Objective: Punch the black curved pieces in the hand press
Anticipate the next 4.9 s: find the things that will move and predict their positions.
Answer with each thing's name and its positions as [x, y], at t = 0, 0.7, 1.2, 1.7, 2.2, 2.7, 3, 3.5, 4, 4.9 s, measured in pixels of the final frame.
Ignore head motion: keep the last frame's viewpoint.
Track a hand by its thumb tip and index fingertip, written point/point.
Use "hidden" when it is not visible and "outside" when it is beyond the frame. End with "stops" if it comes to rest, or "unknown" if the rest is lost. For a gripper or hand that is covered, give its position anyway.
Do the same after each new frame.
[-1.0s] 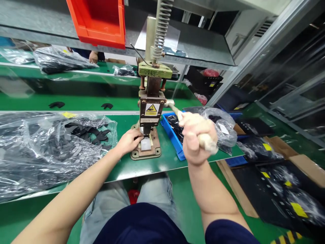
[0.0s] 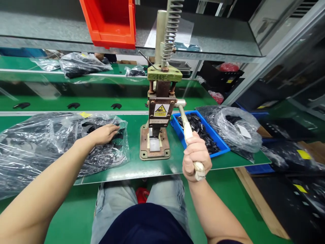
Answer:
tape-wrapped press lever: [188, 134] [189, 134] [189, 134] [189, 134] [189, 132] [189, 134] [188, 134] [188, 133] [188, 133] [217, 97]
black curved piece: [119, 130] [151, 139] [150, 138] [151, 138] [153, 137] [153, 137] [153, 137] [153, 137] [153, 137] [147, 155]
black curved piece: hidden [119, 135] [119, 135] [119, 135] [121, 130] [136, 137] [146, 134] [146, 133] [148, 135] [133, 156]
left hand: [118, 132]/[121, 130] [155, 137]/[147, 138] [155, 136]/[146, 138] [154, 136]/[154, 135] [123, 133]/[122, 128] [139, 131]/[134, 134] [149, 136]/[145, 136] [150, 136]/[145, 136] [153, 135]/[148, 136] [139, 154]/[132, 157]
right hand: [186, 157]/[187, 161] [186, 159]/[188, 161] [185, 161]/[187, 162] [187, 158]/[188, 160] [187, 157]/[188, 159] [186, 157]/[187, 160] [187, 158]/[188, 160] [188, 158]/[188, 159] [188, 156]/[189, 159] [146, 160]/[145, 156]

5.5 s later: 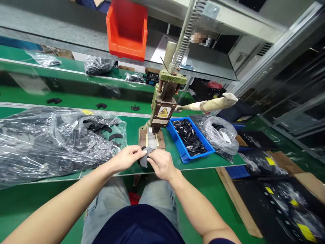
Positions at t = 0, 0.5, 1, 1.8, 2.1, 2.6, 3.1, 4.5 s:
black curved piece: [144, 157] [147, 156] [145, 156] [153, 157] [156, 163] [178, 121] hidden hidden
black curved piece: [143, 160] [146, 160] [151, 156] [144, 155] [151, 160] hidden hidden hidden
left hand: [148, 151]/[137, 158] [148, 151]/[137, 158] [147, 149]/[145, 150] [152, 162]/[152, 154] [156, 160]/[155, 159] [143, 159]/[142, 160] [142, 158]/[141, 161] [142, 162]/[139, 164]
right hand: [148, 159]/[148, 159] [150, 160]/[149, 159] [155, 158]/[153, 155] [154, 160]/[152, 158] [160, 163]/[158, 160] [174, 119]/[173, 119] [170, 115]/[171, 113] [192, 139]/[191, 135]

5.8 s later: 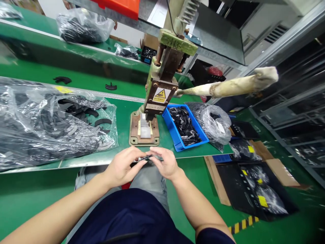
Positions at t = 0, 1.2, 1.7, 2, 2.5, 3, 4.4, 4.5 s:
tape-wrapped press lever: [226, 87] [227, 89] [186, 122] stops
small black clip strip: [145, 158] [146, 124] [142, 123] hidden hidden hidden hidden hidden
black curved piece: [103, 121] [103, 121] [103, 121] [106, 121] [116, 118] [132, 124] [145, 125] [148, 123]
left hand: [143, 162]/[147, 157] [144, 125]/[144, 126] [137, 123]/[139, 122] [104, 124]/[105, 118] [113, 119]/[116, 118] [135, 121]/[129, 123] [148, 124]/[146, 122] [147, 126]/[146, 124]
right hand: [150, 158]/[150, 148] [235, 93]/[227, 75] [183, 144]/[181, 146] [184, 143]/[183, 146] [184, 143]/[182, 145] stops

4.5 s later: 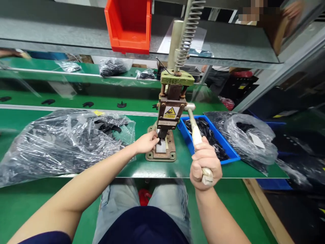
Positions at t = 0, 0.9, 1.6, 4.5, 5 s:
black curved piece: hidden [127, 128] [154, 135] [133, 157] [130, 164]
left hand: [161, 141]/[160, 139] [127, 132]/[125, 132] [156, 137]/[152, 138] [139, 162]/[136, 161] [137, 162]/[130, 158]

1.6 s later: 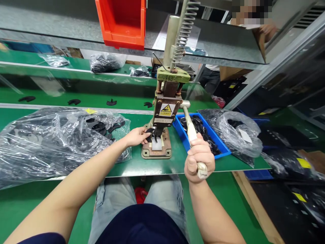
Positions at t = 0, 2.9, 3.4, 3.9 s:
black curved piece: [155, 136] hidden hidden [144, 162]
black curved piece: [149, 133] [129, 155] [126, 162] [135, 168]
left hand: [152, 135]/[148, 136] [135, 160]/[132, 159] [133, 160]/[126, 156] [140, 161]/[132, 159]

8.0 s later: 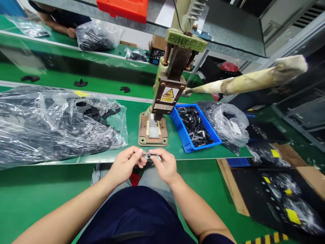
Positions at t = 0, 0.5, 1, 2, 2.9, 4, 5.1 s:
tape-wrapped press lever: [244, 83] [244, 83] [234, 85] [196, 121] stops
small black clip strip: [148, 155] [150, 157] [150, 124] hidden hidden hidden hidden
black curved piece: hidden hidden hidden [115, 111] [156, 125] [153, 123] [157, 122]
black curved piece: hidden hidden hidden hidden [111, 123] [111, 123] [129, 127]
left hand: [144, 150]/[145, 156] [145, 158]/[147, 156] [145, 126]/[147, 126] [112, 116]/[112, 111] [154, 123]/[148, 123] [153, 119]/[148, 122] [129, 131]/[124, 130]
right hand: [152, 156]/[149, 152] [153, 158]/[149, 154] [235, 108]/[248, 80] [190, 147]/[191, 149] stops

